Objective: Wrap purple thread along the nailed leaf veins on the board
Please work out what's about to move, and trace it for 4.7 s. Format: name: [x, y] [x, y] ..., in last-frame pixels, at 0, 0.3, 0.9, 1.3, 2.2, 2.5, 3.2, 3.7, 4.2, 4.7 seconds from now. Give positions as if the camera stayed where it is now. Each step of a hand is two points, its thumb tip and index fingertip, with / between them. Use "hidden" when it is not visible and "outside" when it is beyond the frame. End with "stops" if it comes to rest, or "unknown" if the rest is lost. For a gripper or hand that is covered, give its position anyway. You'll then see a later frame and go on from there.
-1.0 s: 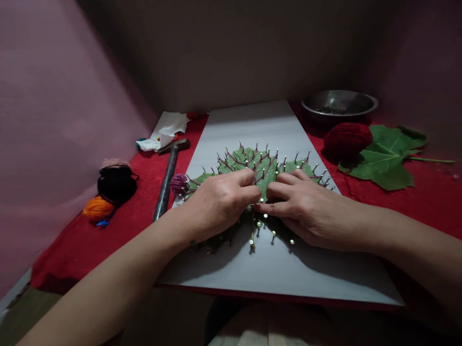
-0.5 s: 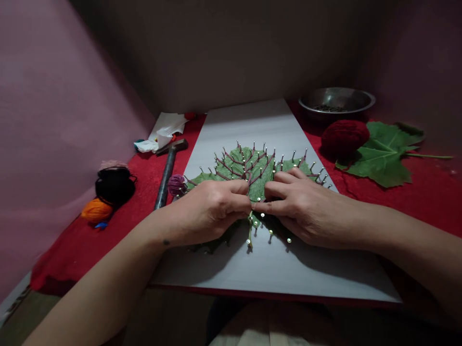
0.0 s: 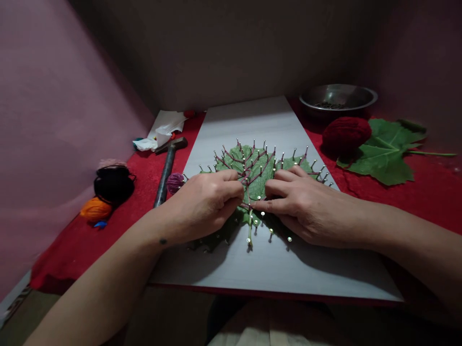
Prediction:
purple thread: [245, 205] [251, 203] [244, 206] [255, 201] [249, 207] [249, 203] [258, 202] [257, 205] [252, 209] [251, 210]
left hand: [238, 197]/[235, 207] [245, 200]/[245, 210] [235, 198]/[228, 211] [248, 196]/[245, 204] [238, 203]/[230, 215] [239, 197]/[234, 207] [248, 201]/[247, 210] [248, 206]/[244, 217] [245, 214]/[246, 226] [245, 217]/[237, 232]
right hand: [274, 213]/[255, 213] [273, 212]/[257, 215] [272, 212]/[256, 215] [272, 212]/[260, 217] [271, 213]/[260, 220] [271, 211]/[256, 220] [273, 212]/[264, 225] [273, 212]/[263, 226] [274, 212]/[262, 225] [272, 211]/[260, 223]

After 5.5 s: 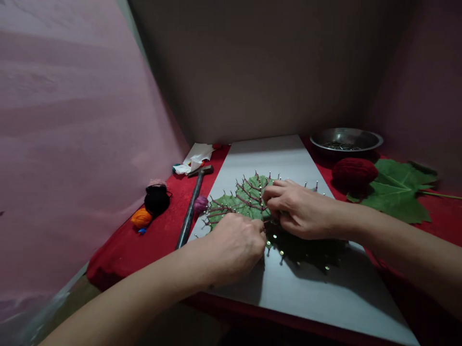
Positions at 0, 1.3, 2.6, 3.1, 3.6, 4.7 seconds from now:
purple thread: [265, 217] [276, 227] [275, 213] [260, 230] [259, 232] [258, 226]
left hand: [246, 241]/[249, 250] [260, 243]/[256, 256] [259, 224]/[259, 234] [254, 226]/[255, 238] [249, 229]/[251, 241] [248, 230]/[244, 243]
right hand: [282, 215]/[282, 223] [297, 218]/[298, 231] unknown

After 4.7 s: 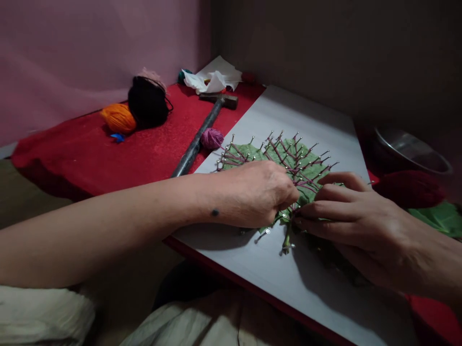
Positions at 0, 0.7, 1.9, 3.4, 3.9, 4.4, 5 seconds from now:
purple thread: [298, 204] [297, 205] [296, 209] [297, 207] [299, 206] [298, 206] [312, 189]
left hand: [276, 200]/[269, 215] [273, 203]/[270, 215] [278, 203]/[271, 215] [273, 203]/[270, 215] [269, 204]/[270, 216] [272, 206]/[268, 216] [298, 208]/[281, 228]
right hand: [320, 237]/[300, 244] [329, 233]/[295, 237] [300, 264]/[288, 236] [322, 248]/[301, 230] [321, 253]/[319, 242] unknown

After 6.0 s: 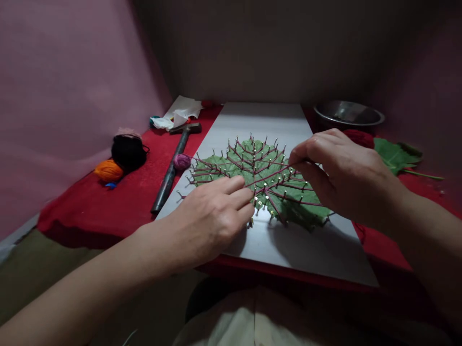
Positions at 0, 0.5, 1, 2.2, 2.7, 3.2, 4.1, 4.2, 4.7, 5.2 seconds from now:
purple thread: [267, 178] [268, 192] [278, 189] [249, 209] [250, 208] [252, 208] [250, 205] [250, 204] [248, 203] [251, 211]
left hand: [247, 210]/[239, 222] [245, 222]/[238, 234] [268, 224]/[257, 232] [244, 211]/[244, 224] [243, 211]/[241, 224] [244, 216]/[237, 228] [237, 215]/[233, 231] [238, 217]/[233, 232] [242, 229]/[236, 233] [240, 244]/[245, 238]
right hand: [300, 161]/[295, 172] [299, 181]/[290, 190] [302, 176]/[293, 184] [267, 225]/[256, 220] [264, 227]/[255, 226] [265, 232]/[251, 221] [263, 224]/[259, 231] [264, 222]/[257, 229] [264, 224]/[253, 226] [262, 234]/[253, 225]

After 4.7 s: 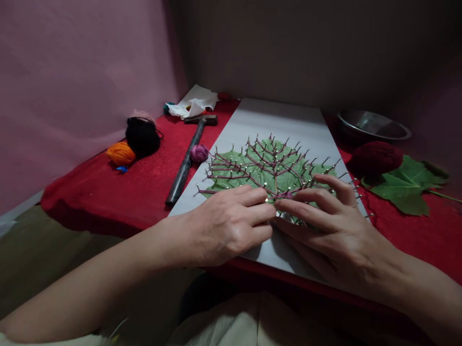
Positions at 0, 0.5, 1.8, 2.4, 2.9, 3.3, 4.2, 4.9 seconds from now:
purple thread: [274, 205] [274, 213] [262, 204] stops
left hand: [269, 231]/[258, 235] [265, 247]/[266, 241] [263, 244]/[261, 245] [263, 247]/[264, 241] [264, 241]/[268, 239] [263, 241]/[265, 238] [263, 244]/[263, 240] [259, 246]/[268, 239]
right hand: [291, 229]/[277, 230] [288, 239]/[277, 228] [354, 218]/[337, 200] [334, 232]/[322, 213] [286, 245]/[276, 228] [283, 238]/[275, 225] [285, 229]/[281, 214] [289, 242]/[281, 218]

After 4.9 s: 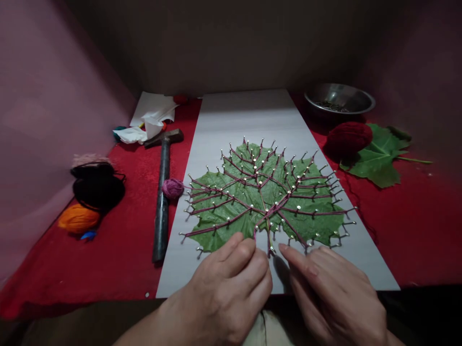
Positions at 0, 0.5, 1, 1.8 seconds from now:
purple thread: [255, 235] [253, 237] [251, 238] [286, 206]
left hand: [263, 287]/[269, 268] [258, 289]/[270, 267] [251, 290]/[264, 262] [277, 228]/[278, 217]
right hand: [290, 270]/[277, 250] [278, 278]/[266, 254] [277, 271]/[265, 261] [278, 266]/[271, 271]

